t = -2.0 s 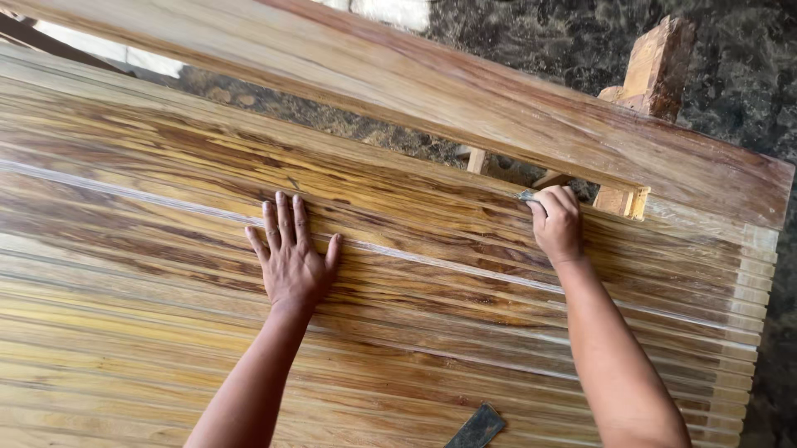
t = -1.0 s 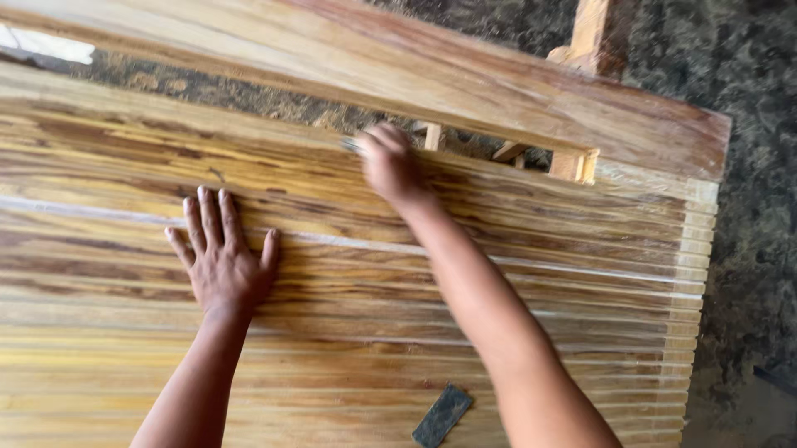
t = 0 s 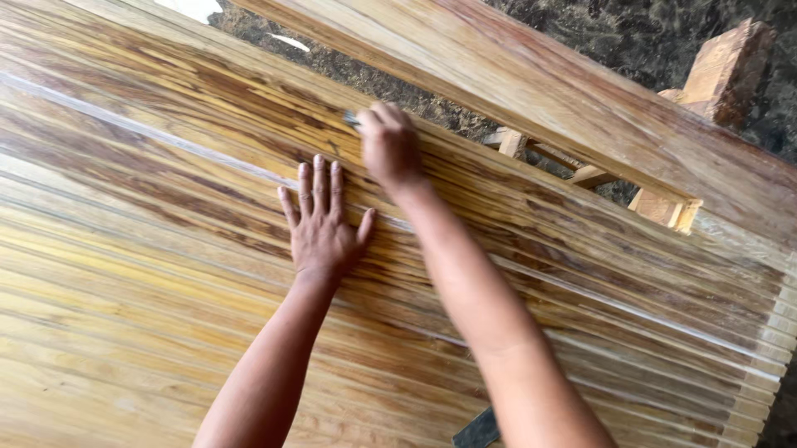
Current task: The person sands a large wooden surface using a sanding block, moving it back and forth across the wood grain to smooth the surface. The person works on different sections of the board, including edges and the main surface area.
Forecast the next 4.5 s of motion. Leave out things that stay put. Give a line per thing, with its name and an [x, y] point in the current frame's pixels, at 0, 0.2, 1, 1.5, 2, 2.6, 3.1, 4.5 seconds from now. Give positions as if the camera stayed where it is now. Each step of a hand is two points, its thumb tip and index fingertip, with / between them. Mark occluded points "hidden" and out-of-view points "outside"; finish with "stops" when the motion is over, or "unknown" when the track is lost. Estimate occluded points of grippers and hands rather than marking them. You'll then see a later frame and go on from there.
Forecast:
folded sandpaper strip: [354, 121] [514, 180] [530, 191] [455, 173] [474, 204] [370, 167] [260, 99] [198, 56]
left hand: [370, 203]/[330, 156] [366, 199]/[326, 150] [369, 199]/[329, 150] [367, 203]/[326, 156] [343, 205]/[305, 158] [21, 121]/outside [22, 101]/outside [62, 107]/outside
right hand: [371, 112]/[369, 119] [511, 170]/[512, 176] [536, 193]/[535, 196] [462, 164]/[458, 178] [475, 192]/[473, 196] [367, 160]/[368, 165] [258, 86]/[258, 93] [216, 54]/[207, 57]

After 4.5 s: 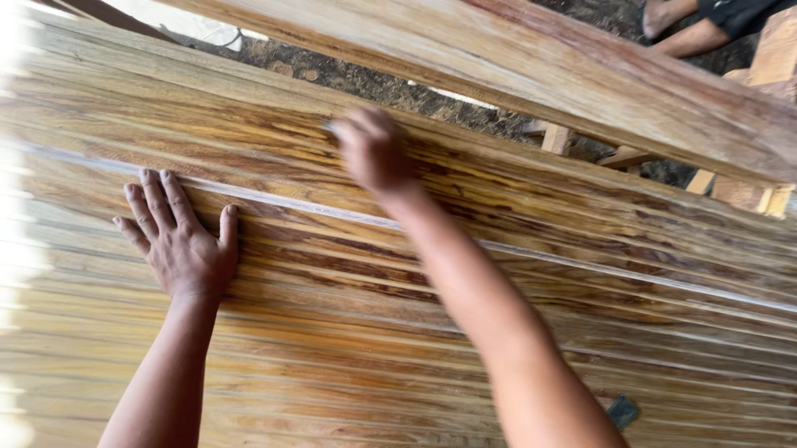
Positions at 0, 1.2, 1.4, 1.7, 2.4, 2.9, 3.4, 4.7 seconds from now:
folded sandpaper strip: [331, 127] [539, 163] [529, 155] [375, 109] [248, 63] [452, 130] [335, 121] [18, 70]
left hand: [231, 200]/[157, 165] [230, 203]/[156, 167] [233, 202]/[158, 164] [226, 199]/[151, 161] [203, 199]/[134, 158] [208, 204]/[138, 162] [217, 208]/[145, 168] [123, 238]/[57, 179]
right hand: [349, 123]/[339, 126] [546, 169]/[545, 171] [534, 151]/[534, 150] [386, 103]/[383, 107] [252, 49]/[254, 66] [448, 125]/[452, 137] [351, 132]/[352, 132] [50, 87]/[49, 86]

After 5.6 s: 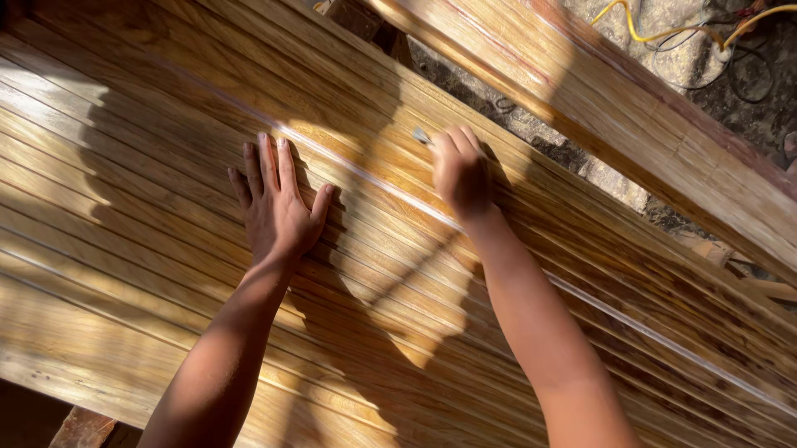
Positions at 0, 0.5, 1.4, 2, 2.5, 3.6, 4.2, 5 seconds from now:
folded sandpaper strip: [423, 138] [371, 113] [356, 109] [356, 109] [356, 109] [229, 27] [281, 69] [282, 70]
left hand: [332, 187]/[278, 138] [330, 182]/[271, 139] [329, 195]/[273, 156] [323, 207]/[267, 161] [159, 122]/[95, 57] [145, 104]/[92, 44] [155, 103]/[103, 39] [143, 100]/[89, 37]
right hand: [436, 142]/[435, 145] [390, 115]/[389, 125] [440, 219]/[500, 194] [447, 229]/[500, 214] [342, 159]/[362, 116] [252, 58]/[246, 62] [307, 84]/[288, 77] [271, 50]/[268, 57]

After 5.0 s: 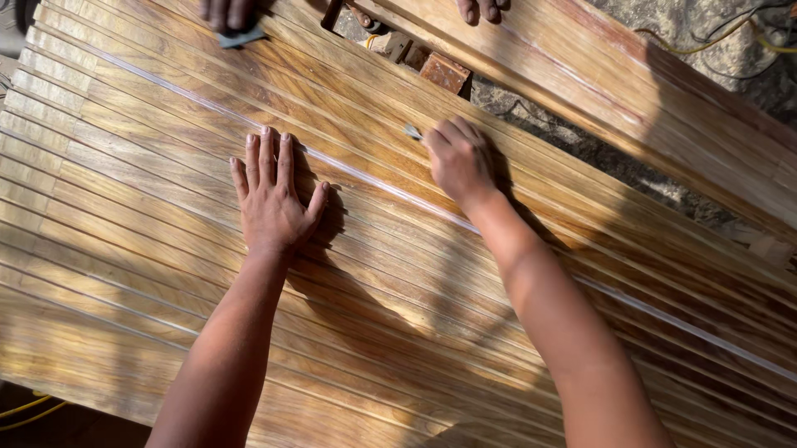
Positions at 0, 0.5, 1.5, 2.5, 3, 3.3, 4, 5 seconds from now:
folded sandpaper strip: [415, 134] [532, 168] [403, 112] [560, 163] [695, 267] [749, 308] [736, 296] [707, 258]
left hand: [321, 179]/[277, 129] [334, 169]/[292, 119] [339, 174]/[300, 124] [467, 242]/[433, 201] [683, 284]/[655, 247] [683, 289]/[660, 250] stops
right hand: [428, 127]/[422, 132] [547, 170]/[542, 170] [449, 122]/[434, 115] [603, 193]/[599, 187] [740, 279]/[732, 289] [788, 314]/[783, 322] [770, 297]/[765, 307] [748, 266]/[741, 272]

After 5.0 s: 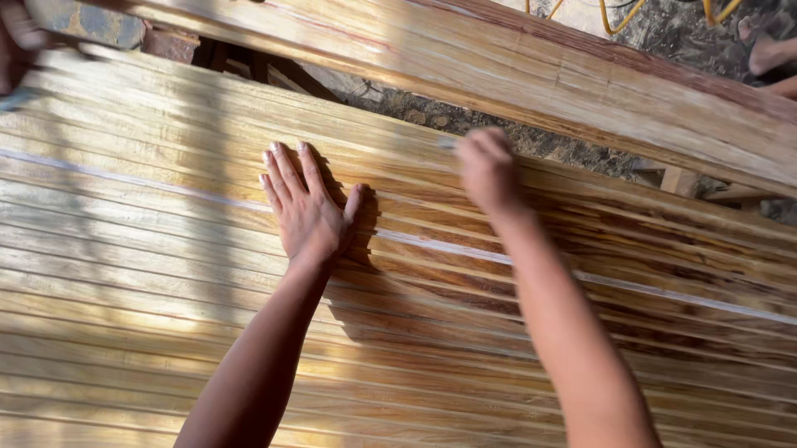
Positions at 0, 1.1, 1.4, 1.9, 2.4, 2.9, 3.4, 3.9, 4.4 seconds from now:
folded sandpaper strip: [448, 144] [216, 95] [382, 160] [152, 148] [127, 122] [281, 156] [111, 143] [115, 126] [283, 138]
left hand: [360, 184]/[296, 143] [33, 278]/outside outside outside outside outside outside outside outside
right hand: [458, 137]/[458, 148] [118, 135]/[113, 138] [232, 202]/[229, 197] [10, 201]/[9, 201] outside [74, 201]/[76, 201] outside outside [143, 198]/[129, 198]

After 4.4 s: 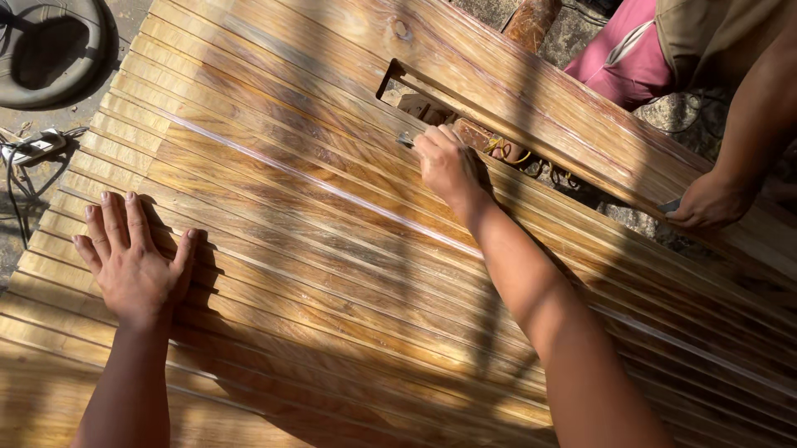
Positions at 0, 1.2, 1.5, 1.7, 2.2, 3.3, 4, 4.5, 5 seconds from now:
folded sandpaper strip: [408, 141] [506, 442] [525, 412] [543, 384] [549, 357] [549, 357] [549, 357] [627, 424] outside
left hand: [193, 231]/[127, 191] outside outside outside outside outside outside outside outside
right hand: [430, 153]/[419, 150] outside outside outside outside outside outside outside outside

